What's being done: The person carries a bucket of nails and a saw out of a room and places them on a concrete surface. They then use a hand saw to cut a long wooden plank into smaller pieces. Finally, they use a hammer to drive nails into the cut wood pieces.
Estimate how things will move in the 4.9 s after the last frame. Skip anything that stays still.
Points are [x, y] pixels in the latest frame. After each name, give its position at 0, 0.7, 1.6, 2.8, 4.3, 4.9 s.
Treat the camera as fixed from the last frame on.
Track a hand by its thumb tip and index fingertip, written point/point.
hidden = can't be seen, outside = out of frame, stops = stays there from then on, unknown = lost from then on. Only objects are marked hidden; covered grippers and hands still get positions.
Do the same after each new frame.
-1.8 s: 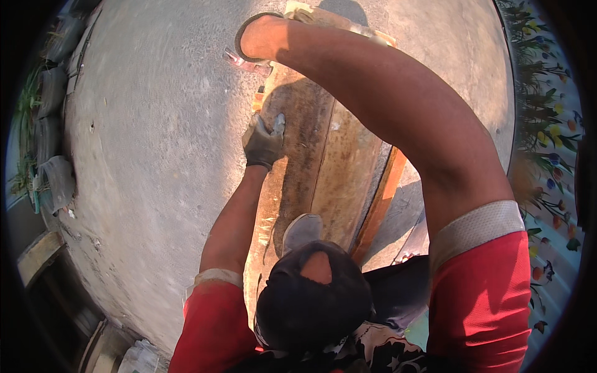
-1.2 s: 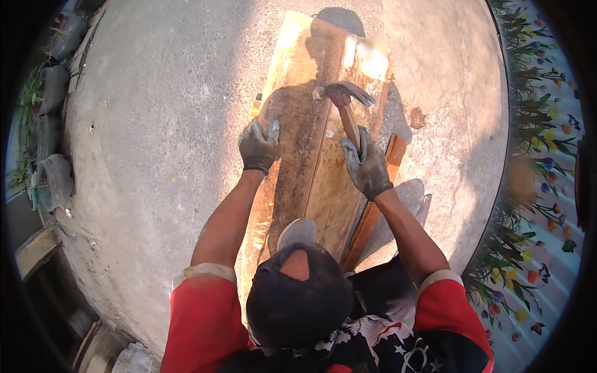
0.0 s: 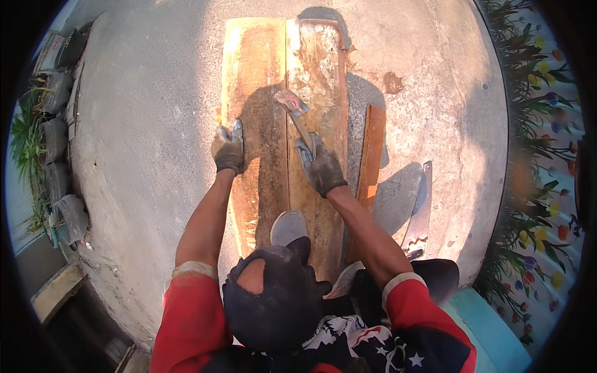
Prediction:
claw hammer with wooden handle: [298, 119] [453, 206] [310, 135] [295, 136] [378, 221] [278, 366]
short reddish-brown wood strip: [369, 173] [369, 173] [369, 173] [369, 173] [376, 223] [275, 368]
left hand: [239, 126]/[230, 139] [389, 177]/[389, 174] [250, 113]/[242, 108] [233, 137]/[231, 131] [143, 309]/[142, 294] [158, 262]/[166, 248]
right hand: [302, 157]/[309, 140] [428, 223]/[428, 216] [313, 168]/[318, 152] [277, 151]/[283, 134] [363, 239]/[363, 231] [264, 363]/[264, 357]

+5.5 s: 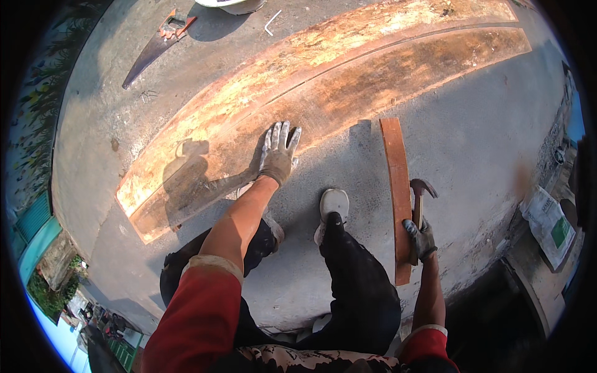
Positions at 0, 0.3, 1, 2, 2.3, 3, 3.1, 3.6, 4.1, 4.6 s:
claw hammer with wooden handle: [418, 207] [387, 215] [354, 149] [378, 182] [376, 178] [377, 152] [380, 154] [380, 146] [379, 149] [379, 152]
short reddish-brown wood strip: [400, 198] [364, 195] [341, 165] [342, 157] [341, 157] [343, 152] [347, 152] [346, 149] [343, 151] [339, 148]
long pale mottled wooden plank: [280, 67] [280, 67] [280, 67] [289, 64] [291, 70] [285, 80] [287, 81] [280, 86] [295, 80] [300, 76]
long brown wooden plank: [312, 107] [312, 107] [319, 116] [309, 120] stops
left hand: [296, 162]/[299, 130] [297, 149]/[312, 128] [296, 153]/[310, 134] [274, 46]/[266, 44] [276, 54]/[269, 51] [274, 56]/[261, 46] [276, 54]/[263, 44] [280, 53]/[275, 52] [283, 55]/[278, 54] [275, 53]/[269, 48]
right hand: [406, 221]/[407, 212] [381, 232]/[382, 224] [347, 168]/[348, 162] [367, 173]/[367, 171] [366, 177]/[366, 176] [365, 162]/[364, 163] [366, 159]/[366, 158] [367, 154]/[368, 153] [366, 150]/[363, 151] [367, 147]/[367, 146]

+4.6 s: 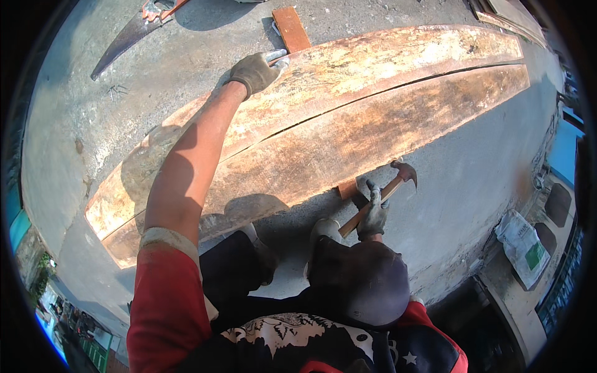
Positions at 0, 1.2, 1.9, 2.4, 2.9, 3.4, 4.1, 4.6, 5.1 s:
claw hammer with wooden handle: [386, 191] [393, 163] [381, 187] [392, 144] [372, 90] [368, 86] [351, 102] [448, 209] [360, 203]
short reddish-brown wood strip: [348, 188] [355, 191] [352, 188] [326, 115] stops
long pale mottled wooden plank: [303, 86] [294, 77] stops
left hand: [283, 57]/[275, 48] [302, 36]/[279, 12] [284, 47]/[269, 34] [288, 95]/[255, 60] [197, 160]/[191, 121] outside outside outside [342, 105]/[339, 108]
right hand: [375, 185]/[373, 181] [388, 153]/[384, 151] [369, 193]/[368, 191] [384, 159]/[381, 158] [378, 107]/[383, 104] [376, 101]/[382, 101] [351, 123]/[348, 131] [436, 211]/[425, 219] [347, 202]/[338, 206]

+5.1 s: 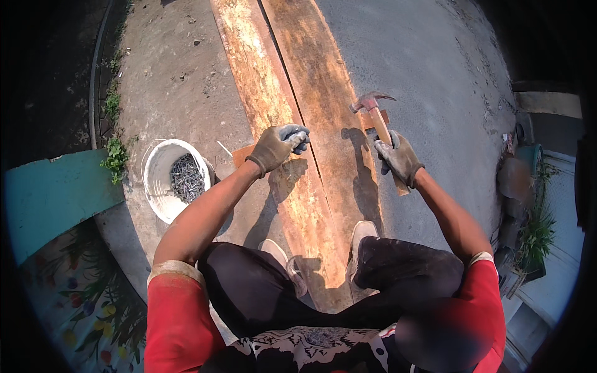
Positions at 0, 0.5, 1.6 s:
claw hammer with wooden handle: [380, 126] [378, 138] [383, 140]
left hand: [304, 133]/[305, 130] [348, 121]/[347, 115] [262, 136]/[250, 135]
right hand: [376, 138]/[379, 143] [374, 163]/[387, 153] [383, 152]/[379, 154]

